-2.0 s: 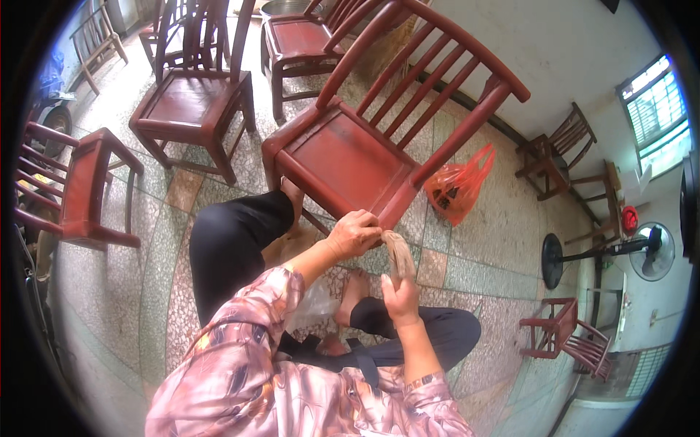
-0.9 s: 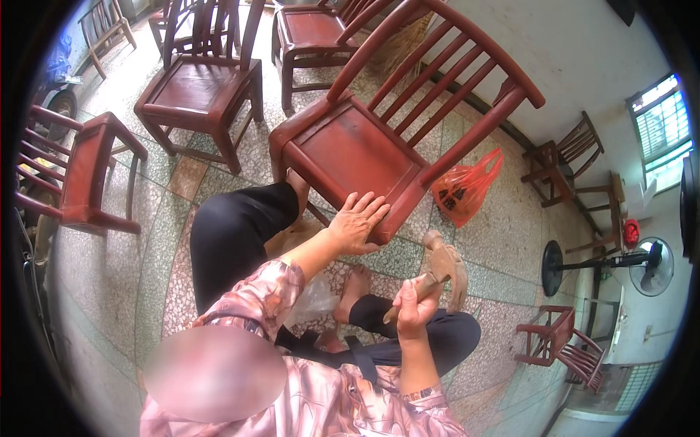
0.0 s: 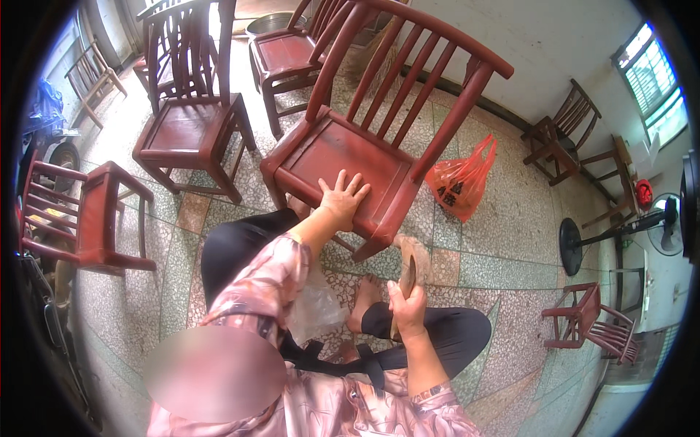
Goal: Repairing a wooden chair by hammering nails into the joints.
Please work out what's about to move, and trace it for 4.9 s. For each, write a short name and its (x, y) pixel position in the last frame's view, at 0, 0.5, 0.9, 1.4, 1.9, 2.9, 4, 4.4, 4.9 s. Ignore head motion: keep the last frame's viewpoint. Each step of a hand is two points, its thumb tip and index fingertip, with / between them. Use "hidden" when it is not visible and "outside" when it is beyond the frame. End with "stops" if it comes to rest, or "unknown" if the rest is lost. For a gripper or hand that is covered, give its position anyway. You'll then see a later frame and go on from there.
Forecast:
claw hammer with wooden handle: (407, 280) (430, 280) (427, 279) (414, 277) (398, 267) (405, 270) (406, 279) (402, 270) (403, 267)
left hand: (346, 225)/(367, 186) (374, 242)/(381, 228) (381, 238)/(384, 232) (369, 238)/(372, 213) (379, 240)/(369, 202) (388, 239)/(378, 207) (398, 234)/(378, 199) stops
right hand: (392, 285)/(401, 284) (416, 277)/(424, 278) (413, 278)/(419, 277) (400, 275)/(406, 275) (389, 274)/(394, 267) (399, 271)/(397, 276) (397, 283)/(398, 285) (394, 274)/(395, 277) (395, 273)/(395, 274)

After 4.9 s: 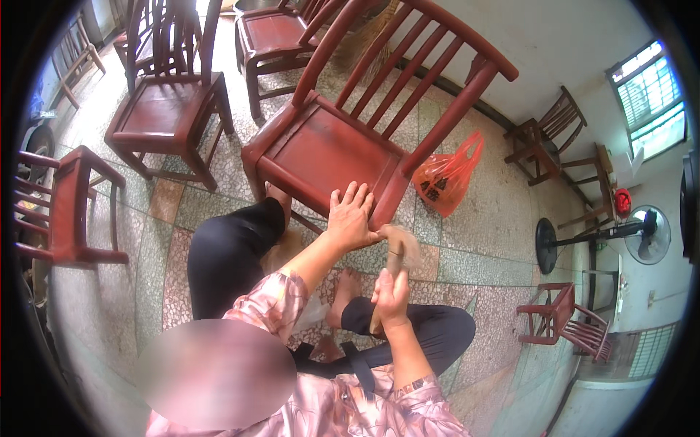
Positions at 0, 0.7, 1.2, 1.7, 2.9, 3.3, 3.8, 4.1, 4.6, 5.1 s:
claw hammer with wooden handle: (393, 267) (388, 269) (407, 286) (392, 276) (405, 276) (432, 299) (403, 274) (414, 284) (404, 272) (424, 292)
left hand: (386, 232)/(370, 190) (381, 234)/(365, 192) (366, 243)/(371, 195) stops
right hand: (384, 272)/(384, 273) (378, 275)/(392, 251) (392, 292)/(389, 282) (383, 280)/(383, 282) (395, 280)/(391, 276) (418, 309)/(409, 296) (396, 282)/(388, 283) (401, 289)/(393, 289) (393, 279)/(392, 277) (412, 296)/(401, 291)

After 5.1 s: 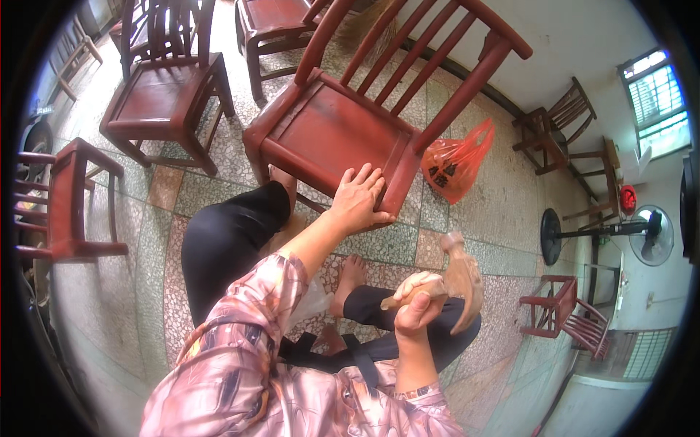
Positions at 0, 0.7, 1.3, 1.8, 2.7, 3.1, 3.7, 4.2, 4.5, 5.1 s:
red wooden chair: (355, 111) (360, 111) (360, 108) (366, 109) (369, 110) (356, 112) (357, 113) (361, 109) (368, 105) (368, 109)
claw hammer with wooden handle: (437, 287) (407, 262) (406, 263) (434, 250) (404, 268) (411, 278) (415, 287) (423, 273) (435, 251) (406, 220)
left hand: (389, 220)/(380, 179) (391, 220)/(387, 179) (377, 222)/(386, 176) (331, 232)/(330, 195) (355, 200)/(369, 158) (350, 199)/(364, 158) (349, 198)/(363, 158) (352, 191)/(365, 154) (348, 180)/(359, 151) (300, 94)/(271, 94)
right hand: (426, 292)/(414, 286) (395, 267)/(394, 264) (401, 266)/(393, 269) (433, 245)/(423, 254) (391, 276)/(398, 256) (398, 289)/(401, 275) (402, 292)/(398, 289) (413, 278)/(411, 273) (422, 245)/(425, 249) (409, 206)/(409, 208)

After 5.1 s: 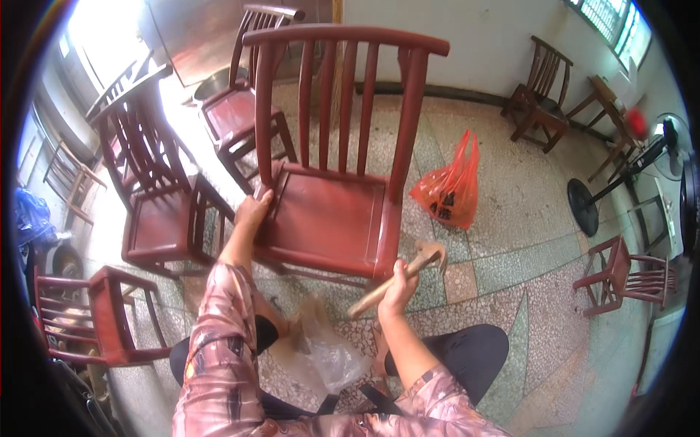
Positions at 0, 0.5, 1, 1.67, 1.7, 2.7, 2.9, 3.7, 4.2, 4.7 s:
red wooden chair: (330, 184) (272, 210) (269, 207) (265, 206) (262, 207) (268, 206) (266, 207) stops
claw hammer with wooden handle: (405, 273) (391, 207) (408, 231) (392, 231) (391, 231) (399, 225) (413, 225) (399, 224) (401, 221) (412, 222)
left hand: (271, 191)/(249, 198) (240, 270)/(243, 271) (271, 304)/(260, 313) (373, 214)/(352, 177) (371, 217)/(350, 178) (343, 252)/(329, 211) stops
right hand: (401, 260)/(405, 260) (386, 194)/(387, 196) (397, 224)/(403, 229) (384, 226)/(388, 232) (383, 225)/(387, 231) (388, 225)/(392, 226) (404, 231)/(407, 228) (384, 231)/(392, 230) (396, 222)/(397, 228) (404, 225)/(405, 224)

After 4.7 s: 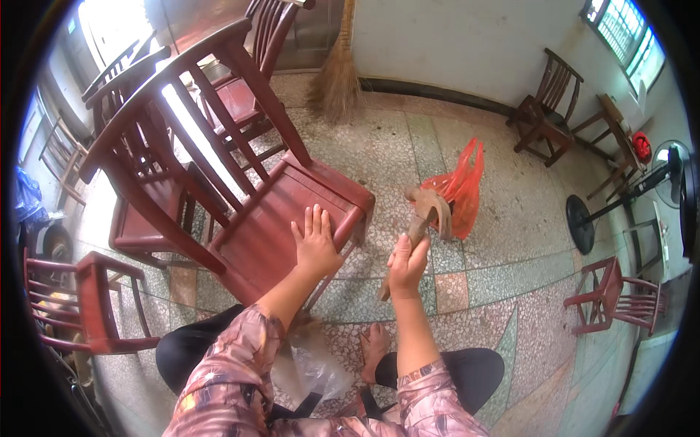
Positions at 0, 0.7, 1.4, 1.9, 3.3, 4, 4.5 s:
claw hammer with wooden handle: (416, 232) (385, 221) (397, 226) (406, 230) (375, 238) (403, 220) (422, 227)
right hand: (406, 235)/(408, 233) (384, 229)/(393, 230) (383, 230)/(392, 232) (395, 235)/(395, 232) (382, 250)/(385, 237) (410, 194)/(403, 210) (440, 211)/(424, 218)

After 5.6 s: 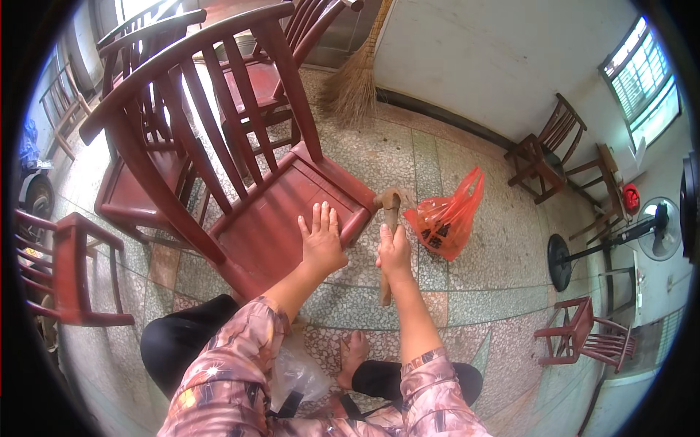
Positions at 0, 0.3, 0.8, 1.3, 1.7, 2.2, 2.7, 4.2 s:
claw hammer with wooden handle: (388, 232) (435, 219) (389, 229) (355, 259) (367, 262) (376, 229) (425, 240) (441, 217)
right hand: (384, 225)/(387, 235) (431, 223)/(421, 223) (382, 239)/(395, 237) (364, 263)/(373, 255) (376, 269)/(383, 257) (389, 243)/(396, 234) (423, 240)/(417, 249) (409, 226)/(410, 224)

